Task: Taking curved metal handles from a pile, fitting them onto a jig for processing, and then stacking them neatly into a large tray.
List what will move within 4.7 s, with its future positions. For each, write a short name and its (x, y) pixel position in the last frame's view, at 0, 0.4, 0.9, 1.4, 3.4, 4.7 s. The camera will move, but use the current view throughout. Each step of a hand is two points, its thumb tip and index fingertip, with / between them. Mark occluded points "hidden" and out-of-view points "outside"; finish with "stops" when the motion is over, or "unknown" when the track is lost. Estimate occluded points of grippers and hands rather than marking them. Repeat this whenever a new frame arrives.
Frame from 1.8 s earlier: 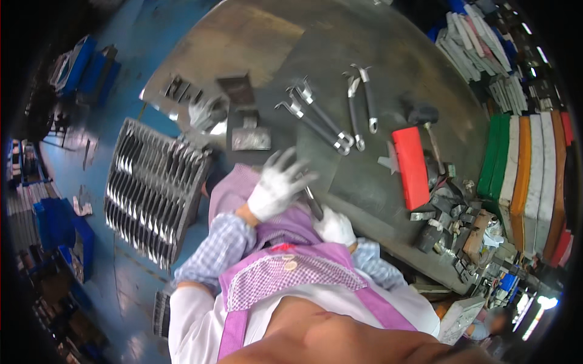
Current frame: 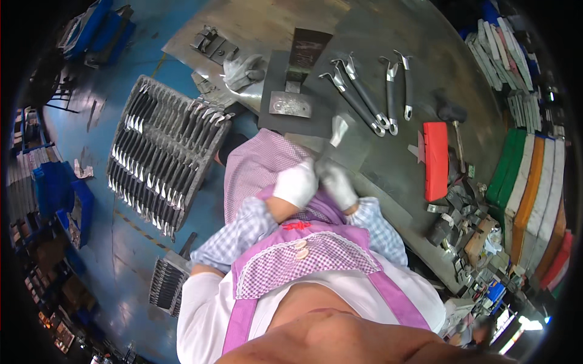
curved black-and-steel handle: (326, 153) (355, 181) (305, 84) (300, 93) (172, 120) hidden
curved black-and-steel handle: (356, 106) (356, 106) (356, 106) (356, 106) (358, 103) (324, 131)
left hand: (320, 177)/(317, 175) (332, 156)/(331, 140) (271, 127)/(280, 127) (284, 108)/(270, 112) (180, 124)/(176, 125) (309, 146)/(311, 129)
right hand: (324, 161)/(319, 159) (354, 194)/(360, 192) (291, 92)/(302, 88) (309, 115)/(310, 109) (356, 116)/(361, 110) (311, 141)/(318, 127)

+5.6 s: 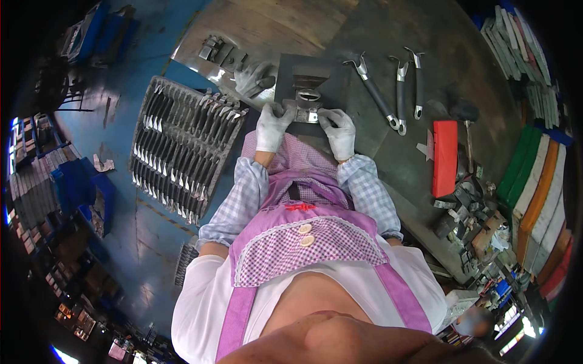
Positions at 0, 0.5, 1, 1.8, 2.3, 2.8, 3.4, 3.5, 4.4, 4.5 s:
curved black-and-steel handle: (308, 104) (281, 104) (384, 133) (375, 182) (330, 104) (316, 96) (304, 96) (280, 114) (188, 119) hidden
left hand: (293, 110)/(280, 112) (280, 113)/(275, 109) (212, 127)/(216, 122) (336, 161)/(333, 137) (288, 127)/(298, 125) (296, 110)/(285, 112) (289, 110)/(278, 111) (283, 113)/(278, 109) (194, 118)/(190, 118) (197, 121)/(192, 119)
right hand: (321, 118)/(321, 111) (289, 111)/(286, 100) (358, 129)/(359, 119) (365, 192)/(364, 192) (309, 117)/(315, 113) (322, 114)/(322, 105) (301, 115)/(301, 105) (291, 114)/(285, 104) (382, 114)/(395, 104) (377, 110)/(388, 103)

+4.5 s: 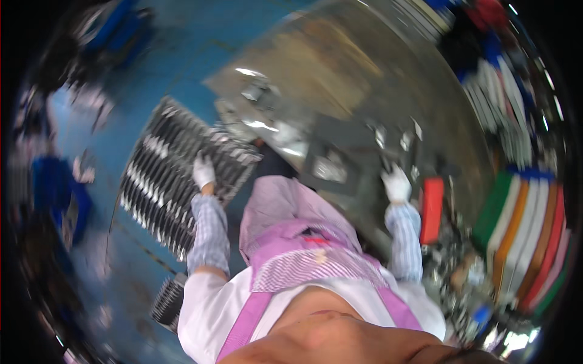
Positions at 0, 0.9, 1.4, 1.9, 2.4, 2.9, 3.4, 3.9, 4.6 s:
curved black-and-steel handle: (385, 159) (352, 185) (338, 151) (334, 151) (252, 174) (184, 151) hidden hidden hidden
curved black-and-steel handle: (406, 160) (406, 160) (406, 160) (406, 160) (406, 160) (406, 152) (392, 174) (370, 214) (352, 176)
left hand: (208, 156)/(203, 153) (328, 190)/(325, 174) (319, 163)/(307, 161) (322, 163)/(305, 167) (268, 176)/(265, 159) (191, 143)/(189, 140) (273, 173)/(274, 164) (359, 205)/(356, 195) (322, 185)/(319, 173)
right hand: (383, 172)/(391, 166) (338, 192)/(338, 184) (344, 170)/(344, 162) (342, 171)/(342, 164) (326, 181)/(320, 173) (400, 156)/(403, 153) (395, 166)/(392, 162) (358, 235)/(357, 231) (335, 180)/(337, 174)

